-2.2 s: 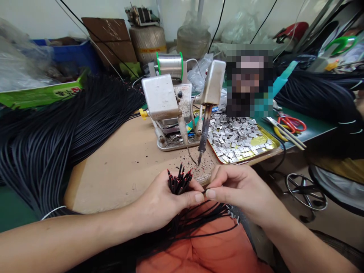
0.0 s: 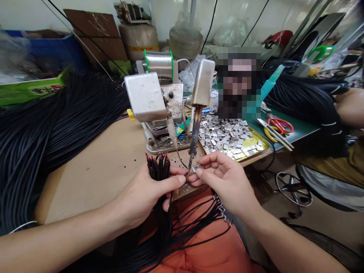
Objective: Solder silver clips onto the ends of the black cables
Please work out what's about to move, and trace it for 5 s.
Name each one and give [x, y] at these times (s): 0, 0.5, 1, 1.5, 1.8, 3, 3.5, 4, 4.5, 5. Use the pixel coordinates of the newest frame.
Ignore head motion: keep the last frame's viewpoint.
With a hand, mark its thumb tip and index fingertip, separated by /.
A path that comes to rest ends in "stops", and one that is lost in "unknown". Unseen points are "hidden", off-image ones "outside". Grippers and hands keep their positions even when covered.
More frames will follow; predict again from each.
right hand: [195, 169]/[202, 165] [193, 171]/[200, 166] [191, 170]/[198, 165] [190, 171]/[197, 164] [191, 171]/[198, 165] [190, 171]/[197, 165] [189, 173]/[198, 170] [189, 175]/[198, 169] [190, 175]/[199, 170] [187, 177]/[197, 173]

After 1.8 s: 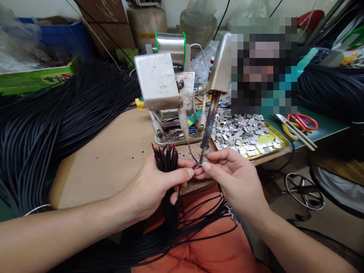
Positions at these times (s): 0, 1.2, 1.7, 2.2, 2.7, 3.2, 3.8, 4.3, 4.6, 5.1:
bundle of black cables: [166, 161] [166, 161] [168, 163] [167, 164] [167, 165] [168, 166] [185, 194] [174, 186] [176, 185] [173, 184]
left hand: [199, 170]/[197, 168] [198, 170]/[196, 167] [198, 174]/[197, 170] [197, 175]/[196, 169] [198, 174]/[197, 169] [201, 176]/[200, 173] [219, 209]/[214, 215] [210, 191]/[208, 196] [212, 198]/[201, 199] [205, 192]/[200, 198]
right hand: [202, 166]/[210, 159] [201, 165]/[209, 159] [201, 167]/[210, 164] [200, 169]/[210, 164] [202, 169]/[211, 165] [198, 172]/[209, 168] [199, 193]/[199, 190] [204, 181]/[210, 186] [202, 183]/[209, 190] [206, 183]/[207, 187]

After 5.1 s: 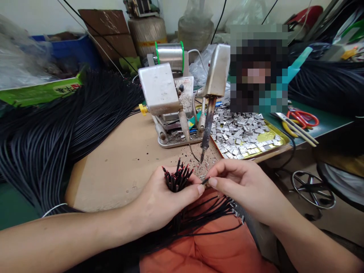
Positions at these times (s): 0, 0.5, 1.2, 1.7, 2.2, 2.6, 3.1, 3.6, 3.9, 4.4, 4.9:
bundle of black cables: [177, 181] [178, 183] [175, 173] [171, 164] stops
silver clip: hidden hidden [227, 146] [213, 156] [205, 161] [205, 161] [205, 160] [205, 161] [204, 162] [206, 161] [203, 163]
left hand: [206, 188]/[202, 194] [209, 193]/[204, 197] [201, 179]/[202, 173] [197, 169]/[196, 166] [198, 167]/[196, 166] [198, 166]/[196, 167] [196, 166]/[195, 167] [197, 166]/[196, 165] [199, 170]/[197, 169] [198, 167]/[197, 166] [200, 170]/[198, 168]
right hand: [208, 180]/[208, 184] [205, 182]/[207, 186] [231, 146]/[227, 146] [214, 157]/[219, 157] [204, 164]/[209, 160] [204, 163]/[207, 158] [205, 162]/[207, 157] [204, 163]/[207, 158] [201, 170]/[207, 160] [204, 162]/[209, 157] [201, 171]/[210, 161]

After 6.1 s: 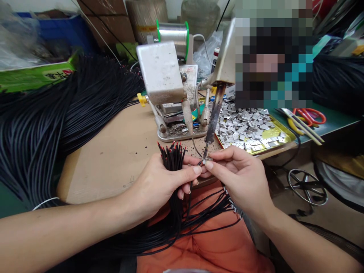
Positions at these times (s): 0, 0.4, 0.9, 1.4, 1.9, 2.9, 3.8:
bundle of black cables: [173, 160] [175, 165] [190, 185] [182, 179] [178, 182] [171, 159] [171, 157]
silver clip: hidden hidden hidden hidden hidden [215, 154] [208, 155]
left hand: [210, 168]/[203, 165] [211, 173]/[206, 169] [224, 202]/[222, 201] [215, 187]/[213, 188] [218, 192]/[213, 198] [198, 165]/[198, 159] [201, 162]/[198, 161]
right hand: [204, 167]/[212, 159] [206, 167]/[215, 161] [207, 185]/[203, 177] [215, 182]/[221, 188] [209, 195]/[220, 194] [217, 156]/[221, 150] [208, 157]/[211, 152]

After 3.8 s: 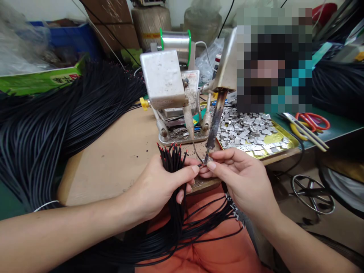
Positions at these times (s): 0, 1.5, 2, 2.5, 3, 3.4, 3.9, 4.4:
bundle of black cables: [172, 162] [174, 163] [174, 164] [174, 164] [183, 179] [183, 187] [179, 183] [178, 181]
left hand: [202, 167]/[199, 167] [207, 170]/[201, 167] [208, 171]/[201, 167] [208, 172]/[201, 168] [220, 191]/[212, 189] [220, 195]/[216, 205] [216, 190]/[209, 193] [215, 192]/[206, 197]
right hand: [209, 163]/[212, 157] [207, 168]/[213, 163] [204, 173]/[214, 164] [205, 171]/[213, 165] [239, 190]/[235, 188] [218, 185]/[217, 194] [213, 185]/[211, 186] [217, 186]/[214, 188]

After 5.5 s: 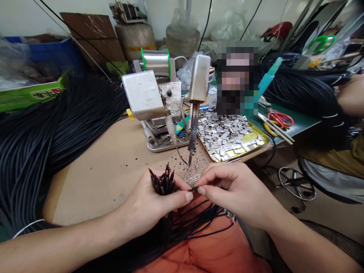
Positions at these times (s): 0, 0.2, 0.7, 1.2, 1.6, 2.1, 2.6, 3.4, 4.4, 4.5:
bundle of black cables: [163, 185] [163, 184] [165, 183] [165, 183] [161, 174] [159, 169] stops
silver clip: hidden hidden hidden [217, 146] [206, 156] [192, 165] [192, 163] [192, 163] [191, 167] [191, 167]
left hand: [196, 194]/[193, 199] [197, 195]/[191, 199] [198, 194]/[192, 194] [197, 193]/[196, 183] [189, 177]/[189, 174] [186, 173]/[187, 171] [185, 170]/[185, 168] [185, 172]/[185, 170] [188, 174]/[187, 170] [187, 174]/[187, 170]
right hand: [202, 191]/[196, 192] [202, 192]/[196, 193] [204, 175]/[202, 176] [220, 146]/[220, 146] [206, 156]/[207, 154] [190, 169]/[194, 161] [192, 165]/[195, 160] [191, 165]/[195, 160] [190, 171]/[195, 164] [191, 171]/[196, 164]

